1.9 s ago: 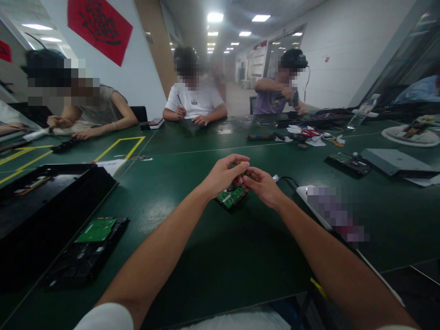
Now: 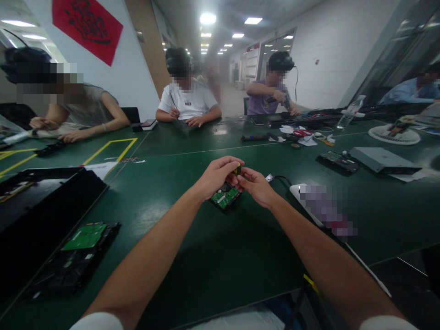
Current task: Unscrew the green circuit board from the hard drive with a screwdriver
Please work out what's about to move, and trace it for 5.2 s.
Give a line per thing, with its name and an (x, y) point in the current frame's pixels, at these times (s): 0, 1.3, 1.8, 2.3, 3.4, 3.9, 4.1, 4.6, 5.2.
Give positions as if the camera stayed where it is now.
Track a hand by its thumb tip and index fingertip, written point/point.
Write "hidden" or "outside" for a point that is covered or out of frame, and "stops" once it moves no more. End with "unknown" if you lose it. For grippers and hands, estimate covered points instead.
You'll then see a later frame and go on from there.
right hand: (237, 177)/(234, 174) (238, 176)/(235, 172) (235, 179)/(235, 175) (238, 175)/(235, 172) (239, 174)/(235, 169) (239, 174)/(237, 173) (240, 172)/(237, 174) (242, 170)/(238, 176) (240, 174)/(236, 173)

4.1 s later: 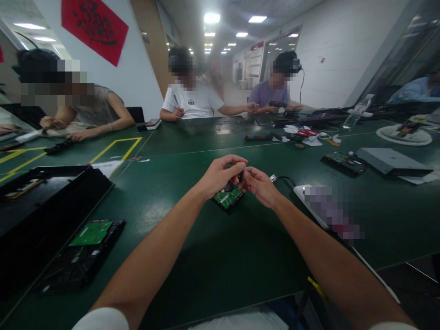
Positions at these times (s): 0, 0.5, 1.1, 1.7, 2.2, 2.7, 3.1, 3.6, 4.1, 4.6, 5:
black and yellow screwdriver: (240, 176) (242, 175) (240, 175) (240, 172) (240, 175) (240, 174) (240, 172) (241, 176) (241, 172) (243, 168) (246, 167)
left hand: (246, 165)/(247, 164) (246, 164)/(246, 165) (246, 163)/(249, 165) (243, 161)/(244, 162) (247, 164)/(246, 164) (245, 164)/(247, 166) (244, 163)/(247, 163) (248, 164)/(247, 164) (243, 162)/(246, 163) (221, 197)/(218, 185) (231, 211)/(224, 188)
right hand: (244, 172)/(240, 173) (246, 170)/(242, 176) (243, 173)/(239, 173) (246, 170)/(240, 172) (244, 172)/(238, 170) (246, 170)/(240, 174) (245, 171)/(240, 173) (245, 171)/(239, 174) (240, 173)/(238, 173) (237, 174)/(247, 154) (241, 172)/(251, 153)

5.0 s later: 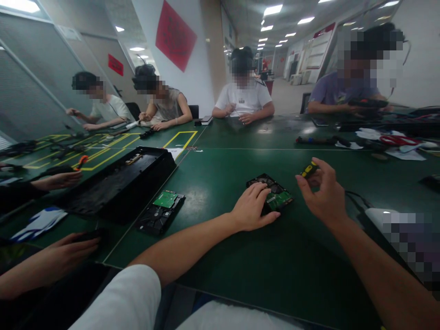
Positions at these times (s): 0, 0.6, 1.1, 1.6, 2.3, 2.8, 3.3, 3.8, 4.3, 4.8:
left hand: (280, 216)/(273, 190) (280, 225)/(277, 194) (277, 223)/(277, 197) (274, 218)/(277, 199) (274, 217)/(277, 198) (274, 217)/(277, 199) (274, 217)/(277, 199) (273, 217)/(278, 200) (274, 217)/(280, 203) (274, 216)/(274, 195)

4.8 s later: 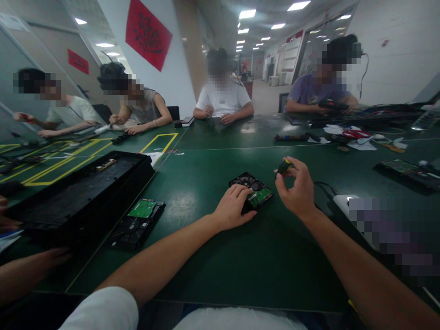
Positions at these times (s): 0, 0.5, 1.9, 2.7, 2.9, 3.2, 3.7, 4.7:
left hand: (255, 212)/(255, 191) (255, 210)/(254, 194) (257, 214)/(260, 200) (255, 207)/(250, 192) (255, 207)/(251, 193) (256, 208)/(253, 193) (253, 204)/(251, 196) (254, 207)/(253, 193)

